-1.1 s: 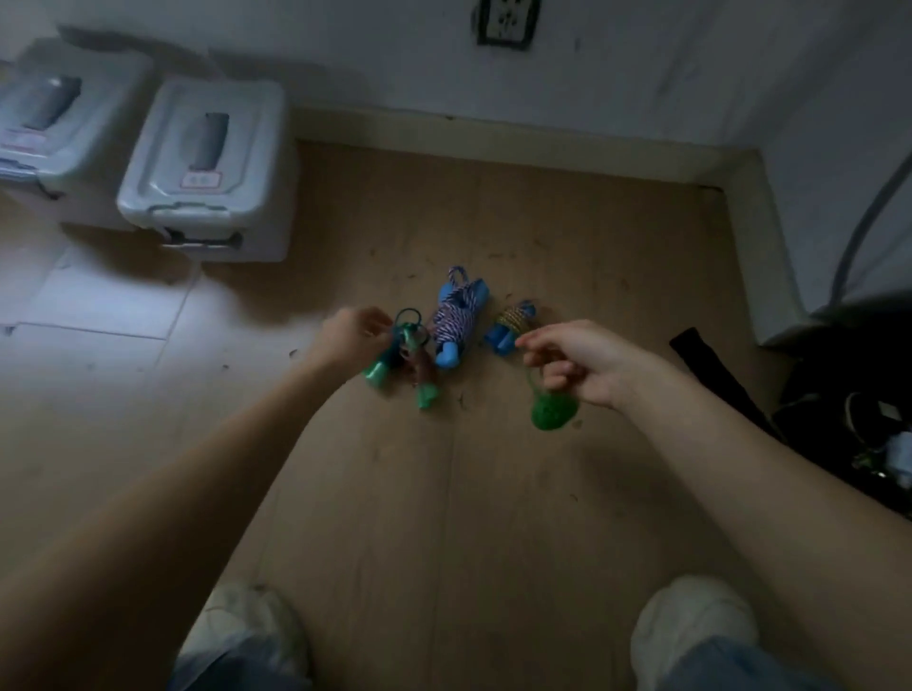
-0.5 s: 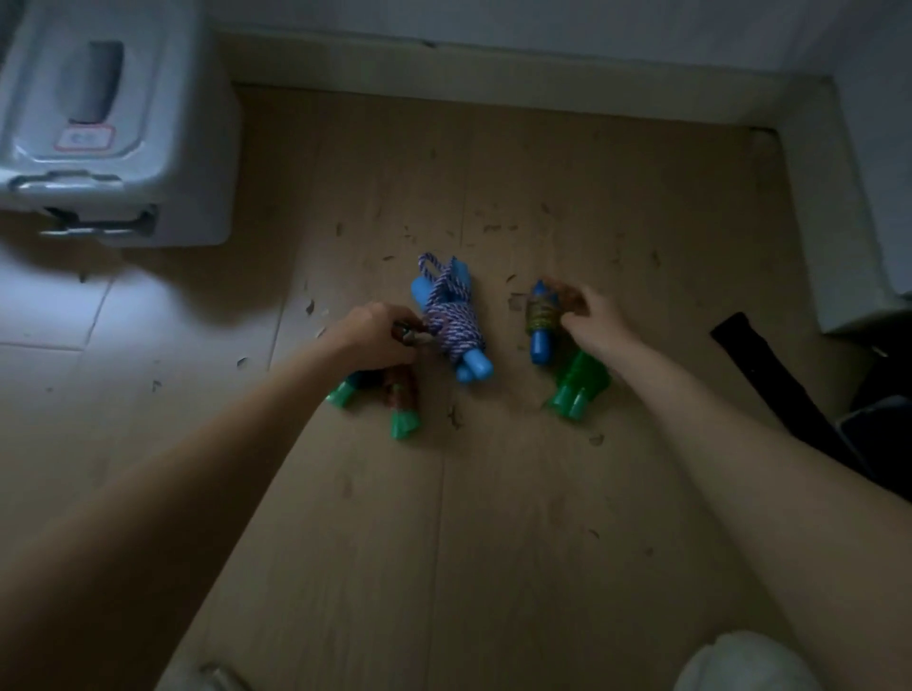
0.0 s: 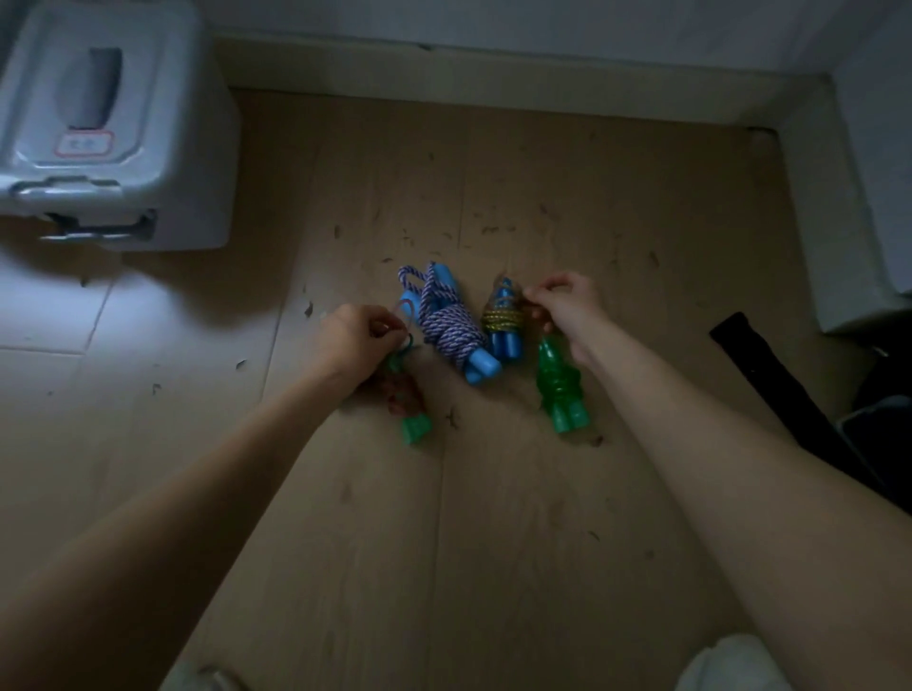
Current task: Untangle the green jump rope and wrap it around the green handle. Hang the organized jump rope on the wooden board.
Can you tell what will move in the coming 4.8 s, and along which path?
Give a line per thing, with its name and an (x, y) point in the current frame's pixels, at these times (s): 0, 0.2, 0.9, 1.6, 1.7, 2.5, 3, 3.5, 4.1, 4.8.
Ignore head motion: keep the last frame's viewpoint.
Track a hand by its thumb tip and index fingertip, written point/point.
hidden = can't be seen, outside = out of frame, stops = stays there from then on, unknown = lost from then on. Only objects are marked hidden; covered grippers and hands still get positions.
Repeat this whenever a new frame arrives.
green jump rope with green handles: (560, 386) (563, 376) (537, 328) hidden hidden hidden hidden hidden hidden hidden
brown jump rope with green handles: (405, 398) (403, 390) (411, 360) (56, 283) hidden hidden hidden hidden hidden hidden
left hand: (402, 327)/(401, 320) (387, 323)/(387, 313) (421, 267)/(397, 278) unknown
right hand: (526, 293)/(533, 287) (550, 275)/(558, 279) (502, 258)/(498, 244) unknown

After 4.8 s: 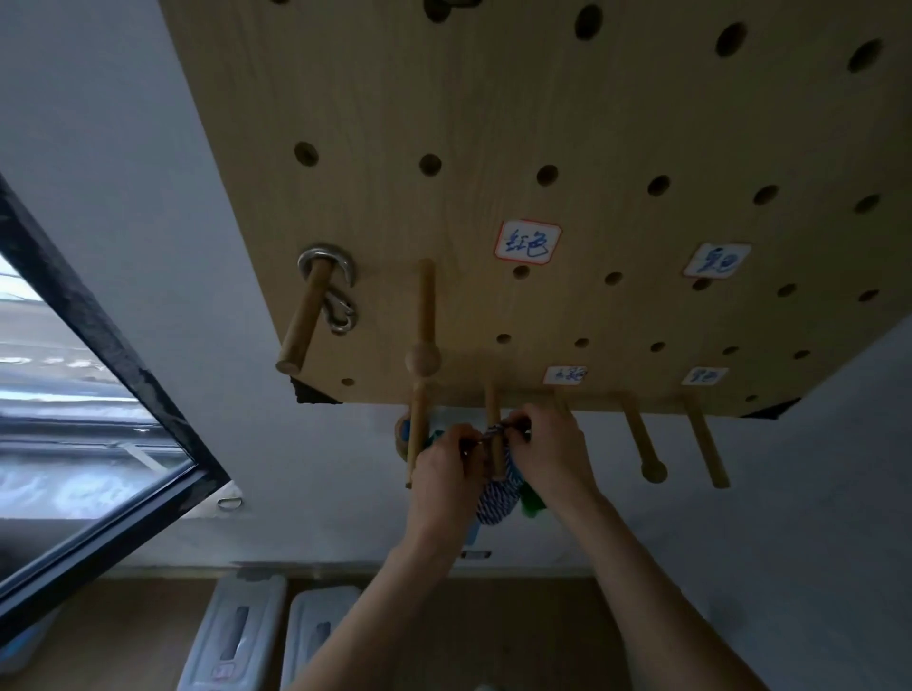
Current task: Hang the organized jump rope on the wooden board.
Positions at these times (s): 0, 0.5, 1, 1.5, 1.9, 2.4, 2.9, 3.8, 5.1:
green jump rope with green handles: (530, 499) (548, 497) (662, 516) (605, 448) (596, 448) stops
purple striped jump rope with blue handles: (496, 492) (483, 455) (483, 455) (483, 455) (483, 455) (483, 455) (483, 455) (483, 455) (469, 454)
brown jump rope with green handles: hidden (475, 607) (542, 540) (539, 534) (536, 532) (539, 498) (521, 438) (521, 438) hidden
dark teal jump rope with green handles: hidden hidden hidden hidden (545, 540) (547, 561) (549, 583) (693, 479) (677, 460)
left hand: (476, 443)/(486, 441) (479, 516)/(479, 537) (570, 507)/(585, 513) (581, 485)/(584, 485) (572, 477)/(575, 472) (547, 440)/(552, 437) (573, 503)/(580, 490) (716, 430)/(714, 413) (435, 434)/(431, 407)
right hand: (507, 419)/(503, 423) (561, 417)/(555, 408) (649, 475)/(650, 467) (627, 396)/(624, 395) (592, 483)/(589, 479) (585, 446)/(574, 448) (591, 416)/(587, 409) (720, 450)/(715, 445) (492, 412)/(477, 417)

